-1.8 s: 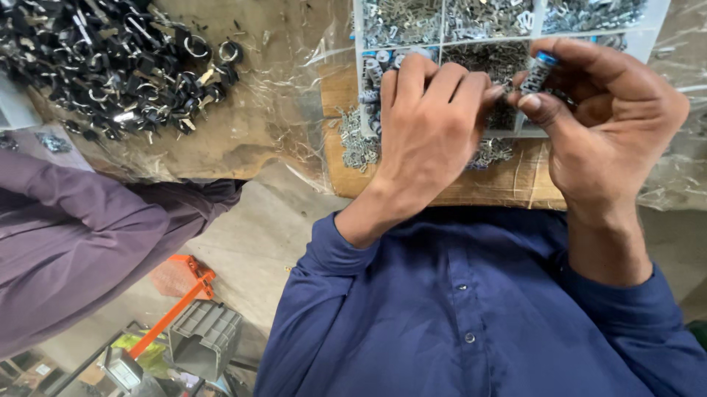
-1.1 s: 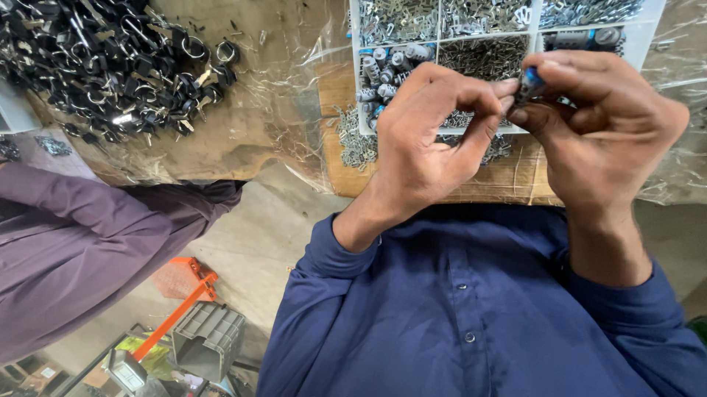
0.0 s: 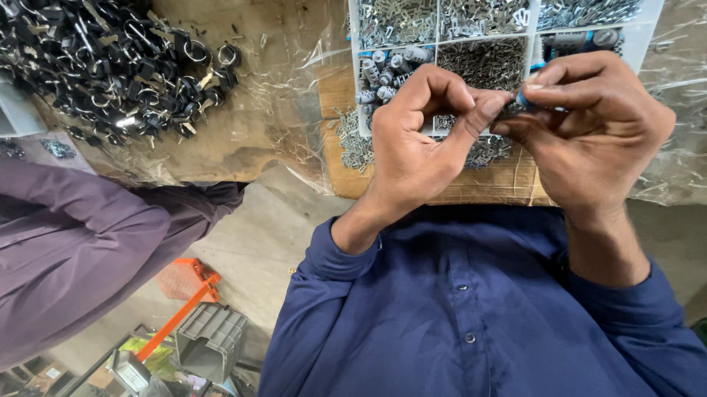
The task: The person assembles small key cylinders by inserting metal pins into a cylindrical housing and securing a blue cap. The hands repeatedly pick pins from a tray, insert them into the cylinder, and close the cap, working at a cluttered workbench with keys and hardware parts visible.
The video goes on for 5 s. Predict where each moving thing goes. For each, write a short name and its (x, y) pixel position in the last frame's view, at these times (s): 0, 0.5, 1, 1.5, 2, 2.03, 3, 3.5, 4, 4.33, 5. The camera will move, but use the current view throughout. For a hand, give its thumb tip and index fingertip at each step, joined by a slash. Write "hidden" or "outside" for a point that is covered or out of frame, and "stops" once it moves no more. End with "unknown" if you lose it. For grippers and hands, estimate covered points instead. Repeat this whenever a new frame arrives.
grey lock cylinder with blue cap: (517, 103) (533, 84) (532, 77) (527, 93) (540, 73) (541, 70) (544, 77) (544, 130) (650, 255) (656, 245) (650, 213)
left hand: (493, 103)/(468, 114) (490, 100)/(486, 80) (493, 85)/(488, 75) (504, 99)/(485, 99) (489, 87)/(489, 63) (488, 88)/(487, 63) (512, 100)/(508, 86) (505, 130)/(492, 107) outside (507, 241)/(518, 234) (491, 212)/(509, 197)
right hand: (508, 110)/(534, 93) (523, 96)/(547, 69) (520, 99)/(553, 69) (521, 104)/(551, 88) (528, 98)/(565, 68) (527, 98)/(563, 66) (525, 102)/(562, 72) (546, 141)/(574, 108) (632, 265)/(668, 248) (641, 260)/(676, 239) (619, 228)/(666, 202)

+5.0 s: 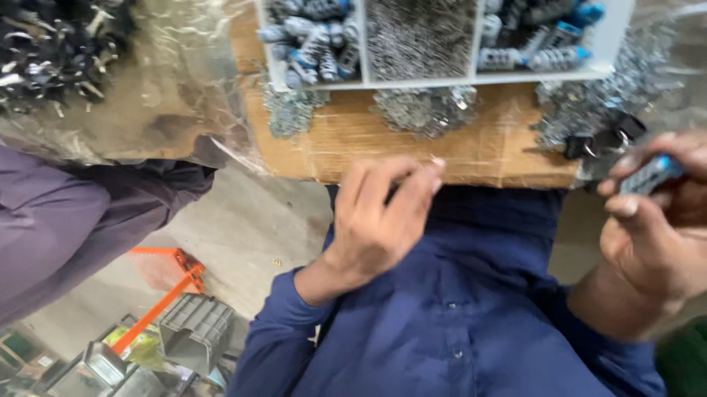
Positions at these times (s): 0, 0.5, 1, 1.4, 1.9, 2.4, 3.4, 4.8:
grey lock cylinder with blue cap: (648, 176) (543, 223) (512, 221) (482, 204) (465, 210) (446, 217) (448, 206) (473, 200)
left hand: (443, 174)/(460, 152) (450, 183)/(467, 148) (449, 188)/(469, 165) (407, 217)/(412, 205) (410, 239)/(418, 218) (353, 161)/(329, 121) (367, 190)/(359, 177) (442, 207)/(441, 198)
right hand: (608, 196)/(670, 161) (526, 233)/(560, 207) (496, 228)/(522, 206) (475, 222)/(492, 190) (443, 244)/(444, 218) (434, 231)/(445, 197) (444, 219)/(454, 188) (466, 213)/(480, 183)

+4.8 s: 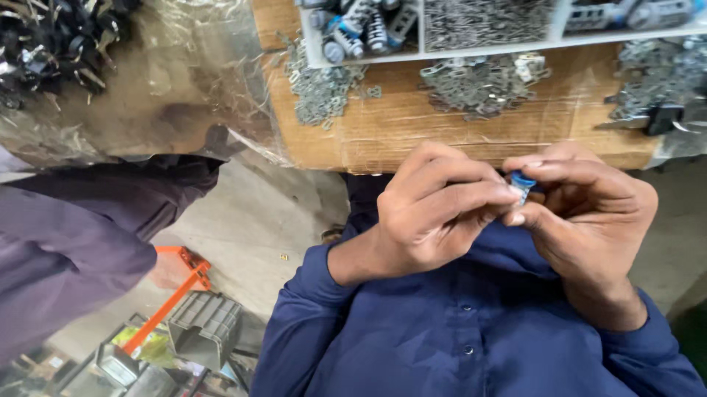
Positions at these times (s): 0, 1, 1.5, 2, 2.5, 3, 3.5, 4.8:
grey lock cylinder with blue cap: (520, 189) (538, 201) (523, 202) (550, 217) (571, 204) (529, 209) (629, 218) (706, 234)
left hand: (490, 198)/(498, 188) (457, 188)/(465, 168) (511, 204)/(525, 198) (547, 208)/(577, 174) (484, 167)/(505, 150) (519, 233)/(536, 221) (589, 156)/(601, 91) (590, 200)/(632, 169)
right hand: (511, 204)/(528, 170) (530, 218)/(546, 179) (516, 222)/(532, 177) (545, 242)/(557, 205) (564, 221)/(584, 182) (530, 228)/(537, 189) (611, 228)/(641, 192) (647, 266)/(637, 219)

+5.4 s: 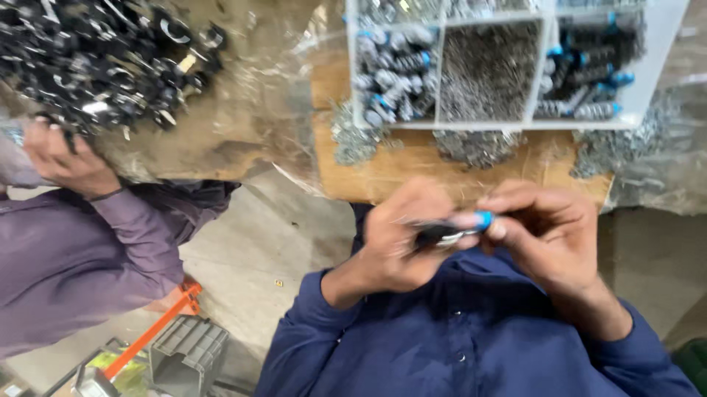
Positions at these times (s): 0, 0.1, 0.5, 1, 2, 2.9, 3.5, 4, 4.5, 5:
grey lock cylinder with blue cap: hidden hidden hidden (577, 48) (528, 61) (524, 65) (508, 79) (533, 53) (531, 62) (542, 48)
black-headed keys on a ring: (439, 234) (409, 217) hidden hidden hidden hidden hidden hidden hidden hidden
left hand: (454, 228)/(445, 211) (436, 219)/(420, 206) (400, 127)/(398, 82) (472, 81)/(471, 67) (483, 83)/(484, 64) (501, 75)/(499, 55) (481, 93)/(472, 93) (487, 66)/(480, 46) (508, 72)/(506, 54) (493, 73)/(483, 61)
right hand: (498, 224)/(489, 209) (485, 222)/(476, 205) (530, 150)/(532, 129) (568, 61)/(586, 37) (513, 83)/(545, 45) (513, 87)/(540, 64) (513, 91)/(523, 72) (516, 69)/(545, 33) (521, 82)/(551, 54) (526, 74)/(559, 33)

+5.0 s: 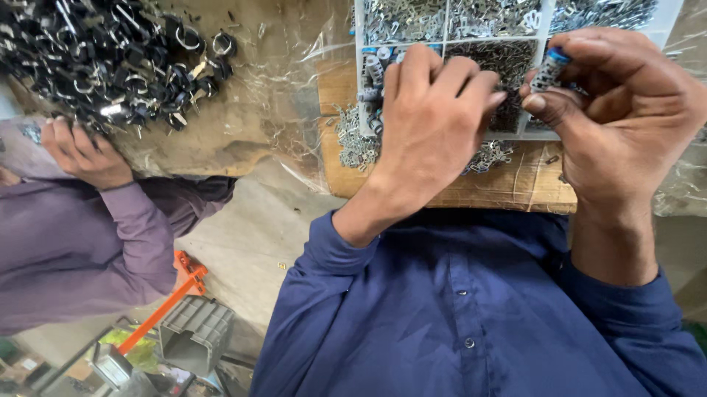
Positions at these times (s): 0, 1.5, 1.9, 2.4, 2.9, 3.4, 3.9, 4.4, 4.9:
grey lock cylinder with blue cap: (549, 69) (536, 93) (558, 72) (557, 74) (557, 78) (551, 77) (538, 90) (552, 75) (522, 123)
left hand: (501, 91)/(493, 80) (521, 96)/(501, 93) (508, 94)/(501, 67) (521, 80)/(524, 61) (506, 87)/(505, 75) (519, 92)/(516, 77) (523, 101)/(514, 84) (510, 98)/(510, 77) (506, 136)/(505, 115)
right hand: (533, 92)/(566, 58) (522, 109)/(549, 85) (541, 85)/(581, 53) (541, 95)/(583, 70) (543, 97)/(583, 69) (534, 101)/(576, 75) (532, 103)/(557, 84) (535, 100)/(576, 63) (525, 132)/(540, 111)

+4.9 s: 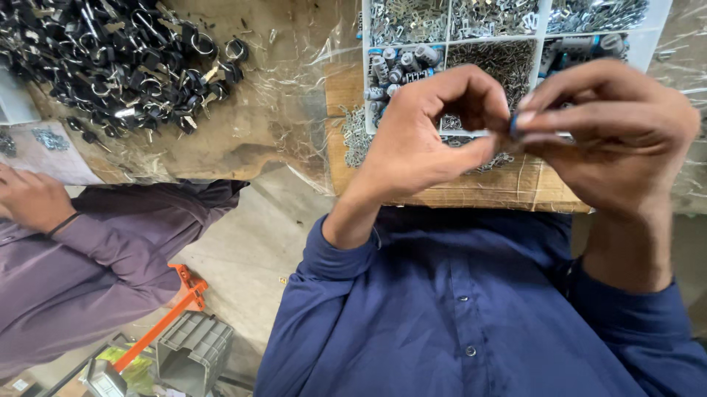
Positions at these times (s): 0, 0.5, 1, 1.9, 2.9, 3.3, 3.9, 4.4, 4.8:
grey lock cylinder with blue cap: (516, 126) (631, 198) (625, 257) (650, 208) (521, 248) (479, 268) (482, 290) (519, 238) (492, 239)
left hand: (501, 138)/(499, 118) (551, 187)/(584, 163) outside (530, 221)/(552, 205) (521, 244)/(516, 236) (465, 267)/(473, 262) (482, 293)/(474, 275) (462, 232)/(465, 220) (484, 235)/(482, 230)
right hand: (519, 134)/(533, 114) (617, 220)/(650, 194) (607, 272)/(639, 259) (608, 239)/(664, 218) (518, 260)/(533, 233) (480, 277)/(481, 249) (488, 298)/(479, 271) (513, 253)/(525, 221) (492, 248)/(500, 225)

